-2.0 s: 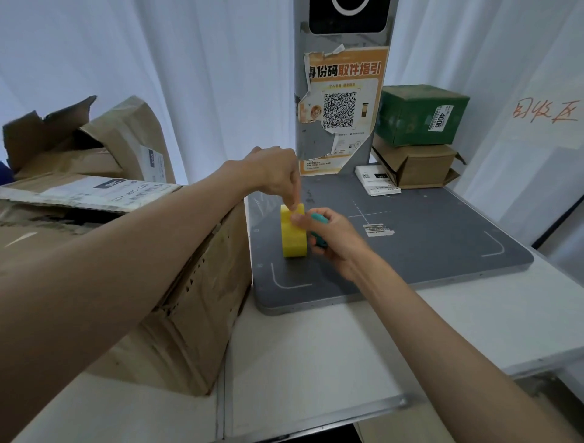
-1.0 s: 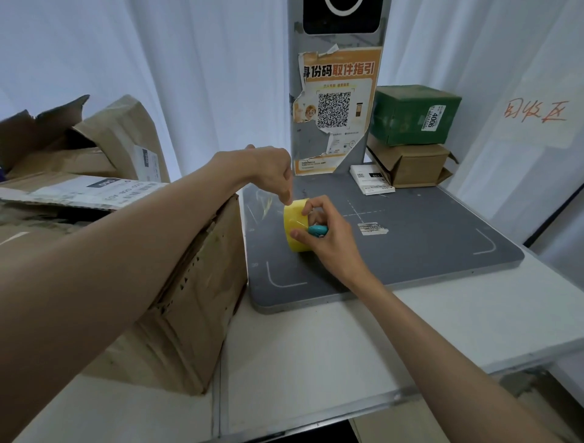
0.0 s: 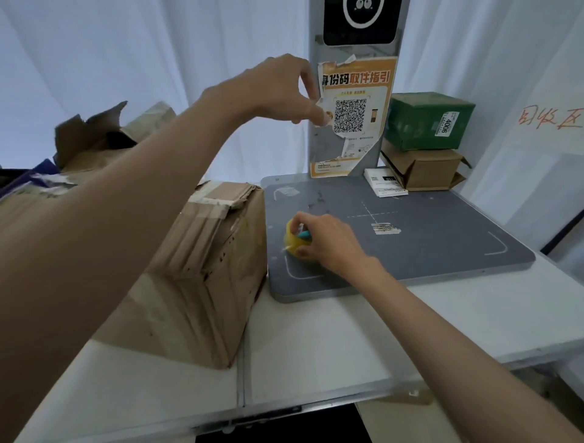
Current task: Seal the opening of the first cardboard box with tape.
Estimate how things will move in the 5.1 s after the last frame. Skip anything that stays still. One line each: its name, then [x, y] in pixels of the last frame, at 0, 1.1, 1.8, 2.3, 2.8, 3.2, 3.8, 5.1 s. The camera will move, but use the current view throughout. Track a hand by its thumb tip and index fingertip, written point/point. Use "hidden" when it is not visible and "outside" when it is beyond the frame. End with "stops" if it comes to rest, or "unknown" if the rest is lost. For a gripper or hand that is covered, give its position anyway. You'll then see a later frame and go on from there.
small teal box cutter: [304, 235] [288, 288] stops
large brown cardboard box with white label: [169, 265] [169, 265] [169, 265] [169, 265] [157, 265] [163, 264] [155, 271] [154, 275]
short strip of clear tape: [322, 108] [267, 115] [251, 89] [223, 138] [216, 120] [232, 103] [213, 106] [179, 170]
left hand: [329, 115]/[311, 96] [269, 97]/[272, 80] [170, 165]/[178, 121] [148, 207]/[177, 163] [153, 154]/[165, 151] [187, 157]/[189, 147] [186, 189]/[190, 186] [183, 200]/[162, 180]
right hand: [292, 249]/[292, 228] [319, 157]/[282, 175] [293, 106]/[300, 98] [224, 197]/[243, 132] [206, 205]/[226, 112] [218, 161]/[244, 92] [215, 101]/[226, 96] [186, 189]/[177, 145]

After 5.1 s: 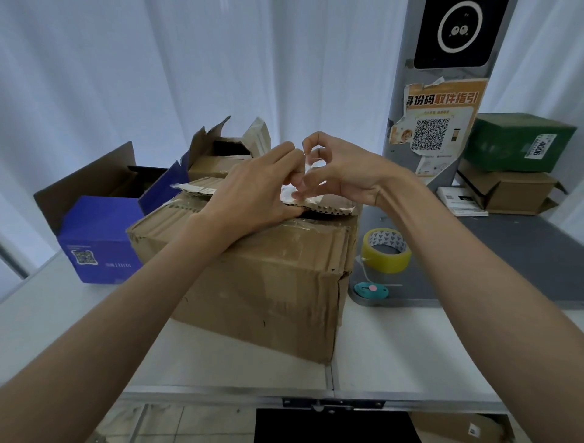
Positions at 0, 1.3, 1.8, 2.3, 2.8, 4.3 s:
short strip of clear tape: [302, 175] [298, 186] [308, 178] [314, 192] [314, 195] [327, 212]
left hand: [302, 201]/[292, 182] [297, 203]/[290, 200] [294, 203]/[284, 207] [299, 204]/[286, 209] [303, 205]/[312, 194] [303, 217]/[306, 195]
right hand: [302, 192]/[300, 155] [301, 188]/[304, 162] [305, 166]/[313, 168] [307, 185]/[314, 188] [312, 190]/[309, 193] [305, 186]/[306, 197]

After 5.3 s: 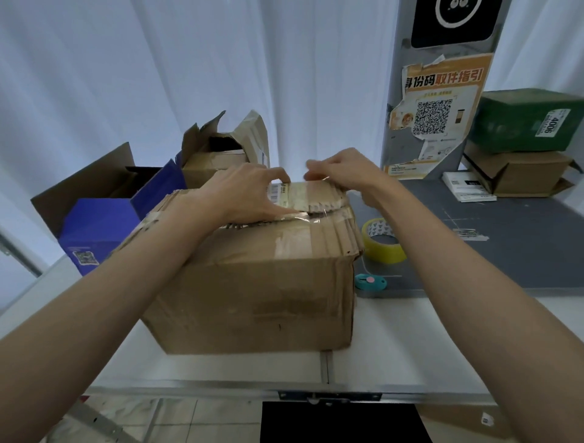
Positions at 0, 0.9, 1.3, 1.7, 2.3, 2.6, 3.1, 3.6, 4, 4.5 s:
yellow tape roll: [383, 241] [375, 203] [297, 132] [284, 149] [282, 153] [260, 154] [206, 180] [172, 200] stops
left hand: [305, 212]/[289, 182] [283, 192]/[280, 183] [285, 146]/[277, 148] [273, 136]/[269, 141] [251, 106]/[244, 110] [218, 106]/[216, 109] [148, 161]/[145, 165] [132, 217]/[138, 217] [139, 226]/[146, 225] [165, 241]/[180, 242]
right hand: [307, 162]/[307, 177] [377, 203]/[378, 200] [296, 159]/[294, 143] [288, 178]/[289, 166] [286, 144]/[297, 154] [266, 163]/[292, 143] [228, 159]/[243, 148] [219, 191]/[223, 167] [206, 181]/[215, 160] [206, 180]/[210, 153]

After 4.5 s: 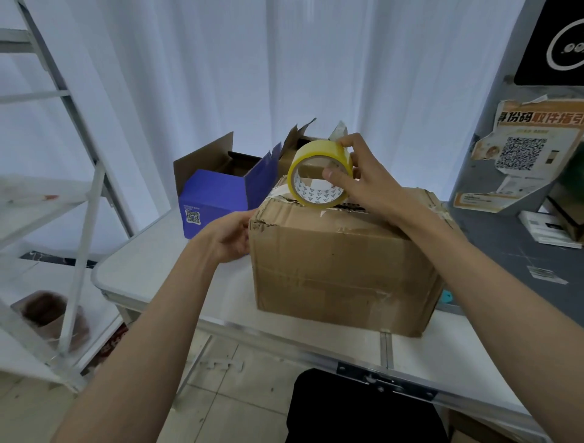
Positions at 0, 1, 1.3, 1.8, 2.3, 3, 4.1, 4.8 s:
yellow tape roll: [320, 174] [368, 176] [370, 174] [369, 170] [369, 165] [368, 176] [368, 178] [397, 180]
left hand: [268, 214]/[273, 219] [297, 203]/[294, 171] [303, 214]/[296, 177] [307, 215]/[303, 178] [306, 217]/[293, 177] [308, 214]/[309, 182] [361, 252]/[332, 186] [362, 255]/[343, 189]
right hand: [324, 169]/[332, 148] [375, 162]/[362, 144] [369, 156]/[364, 135] [357, 149]/[348, 131] [359, 140]/[350, 127] [355, 157]/[340, 148] [387, 184]/[384, 182] [403, 179]/[405, 175]

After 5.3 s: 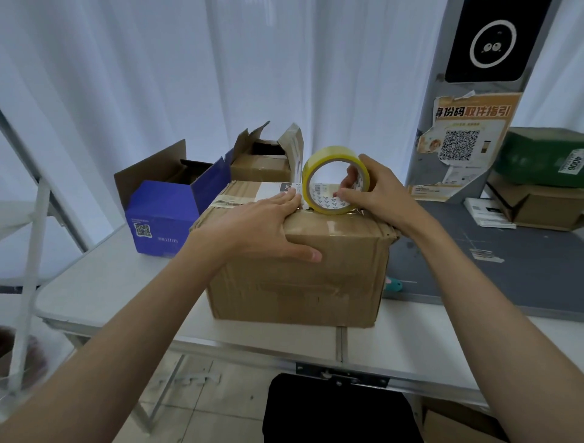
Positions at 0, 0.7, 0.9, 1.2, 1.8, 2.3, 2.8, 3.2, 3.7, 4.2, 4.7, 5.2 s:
yellow tape roll: [335, 181] [381, 178] [377, 177] [372, 181] [373, 182] [378, 179] [436, 186] [449, 188] [437, 194] [439, 193] [461, 222] [439, 248]
left hand: [320, 256]/[305, 190] [303, 256]/[297, 190] [303, 256]/[299, 191] [310, 259]/[309, 195] [337, 261]/[332, 191] [374, 253]/[342, 192] [370, 253]/[344, 192] [395, 255]/[359, 191] [379, 253]/[368, 203] [374, 219]/[367, 189] [374, 219]/[370, 190] [375, 219]/[374, 190]
right hand: [339, 193]/[349, 184] [398, 173]/[380, 155] [393, 170]/[367, 145] [375, 161]/[354, 142] [378, 175]/[371, 142] [385, 179]/[378, 171] [433, 171]/[418, 154] [435, 177]/[424, 161] [420, 181]/[413, 173] [428, 184]/[416, 167] [451, 222]/[442, 198] [423, 237]/[423, 238]

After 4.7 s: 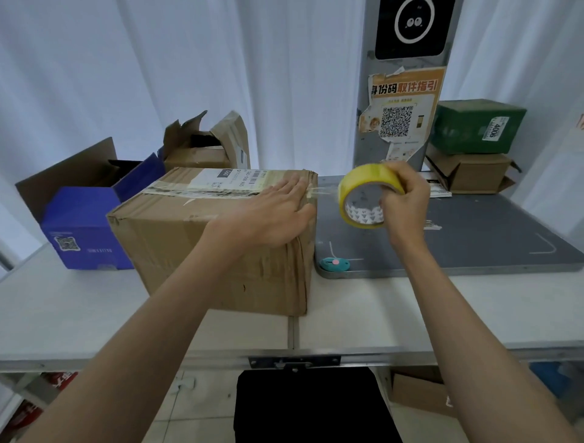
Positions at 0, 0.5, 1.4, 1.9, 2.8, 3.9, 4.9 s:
yellow tape roll: [370, 195] [356, 225] [329, 239] [348, 234] [328, 238] stops
small teal box cutter: [335, 264] [335, 264] [335, 264] [357, 214] [328, 187] [326, 201] [320, 193]
left hand: [308, 202]/[304, 173] [308, 202]/[308, 173] [293, 206]/[304, 176] [358, 231]/[349, 229] [347, 218]/[357, 222] [356, 208]/[364, 211] [359, 208]/[369, 207]
right hand: [384, 197]/[372, 174] [361, 215]/[360, 215] [331, 257]/[326, 254] [355, 204]/[362, 200] [331, 186]/[337, 175] [324, 208]/[320, 198] [316, 203]/[313, 193]

